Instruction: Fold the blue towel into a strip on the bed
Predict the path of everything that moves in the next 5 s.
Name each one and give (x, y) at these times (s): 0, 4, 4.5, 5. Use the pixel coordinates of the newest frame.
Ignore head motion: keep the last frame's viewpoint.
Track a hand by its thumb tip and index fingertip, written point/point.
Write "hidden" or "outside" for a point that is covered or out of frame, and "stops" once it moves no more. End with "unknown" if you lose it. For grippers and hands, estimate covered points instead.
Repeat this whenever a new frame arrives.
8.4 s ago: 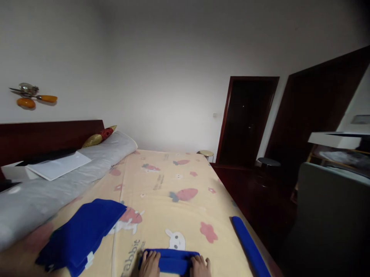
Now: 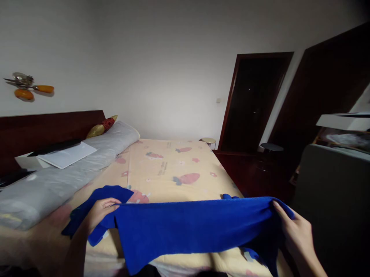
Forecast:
blue towel with white tag: (197, 227) hidden (172, 223) (170, 226)

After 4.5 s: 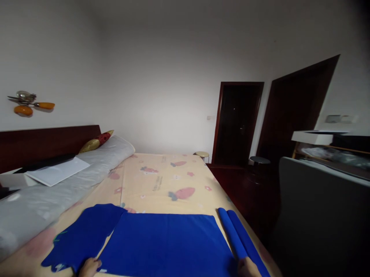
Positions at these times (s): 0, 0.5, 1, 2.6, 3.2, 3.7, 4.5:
left hand: (101, 262)/(98, 265) (103, 254)/(103, 256) (165, 259)/(168, 243) (120, 270)/(121, 257) (124, 230)/(120, 226) (125, 217)/(123, 210) (127, 222)/(125, 215)

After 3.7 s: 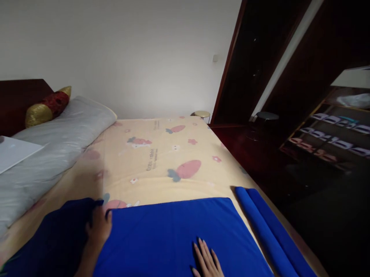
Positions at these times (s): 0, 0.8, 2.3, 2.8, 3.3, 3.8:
left hand: (111, 215)/(107, 206) (115, 221)/(112, 211) (113, 265)/(117, 244) unknown
right hand: (193, 267)/(192, 244) (220, 212)/(221, 199) (232, 245)/(236, 226) (223, 268)/(225, 246) unknown

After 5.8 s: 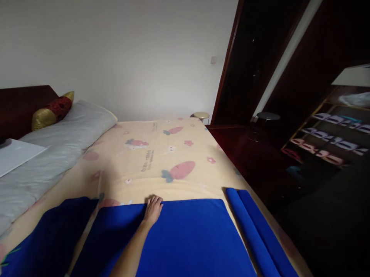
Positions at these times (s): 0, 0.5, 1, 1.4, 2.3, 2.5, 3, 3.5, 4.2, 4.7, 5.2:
blue towel with white tag: (164, 239) (164, 236) (159, 261) outside outside outside outside outside (164, 251) (168, 255) (169, 240)
left hand: (161, 204)/(164, 202) (161, 201)/(163, 202) (128, 189)/(126, 192) outside/(84, 265) outside outside outside outside outside outside (165, 271)/(170, 249)

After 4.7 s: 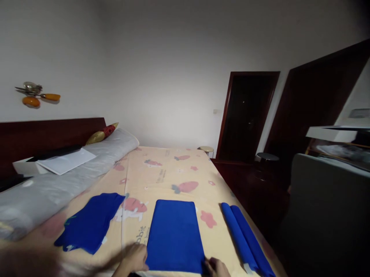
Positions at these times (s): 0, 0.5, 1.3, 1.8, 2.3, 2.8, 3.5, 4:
left hand: (147, 261)/(146, 261) (170, 254)/(176, 237) (170, 256)/(175, 240) (153, 259)/(157, 243) (168, 250)/(170, 235) (173, 229)/(175, 216) (167, 205)/(167, 196) (162, 208)/(162, 200)
right hand: (205, 256)/(207, 267) (175, 253)/(173, 238) (174, 256)/(173, 241) (192, 261)/(193, 246) (175, 250)/(178, 236) (175, 230)/(175, 219) (185, 209)/(186, 199) (191, 211)/(193, 204)

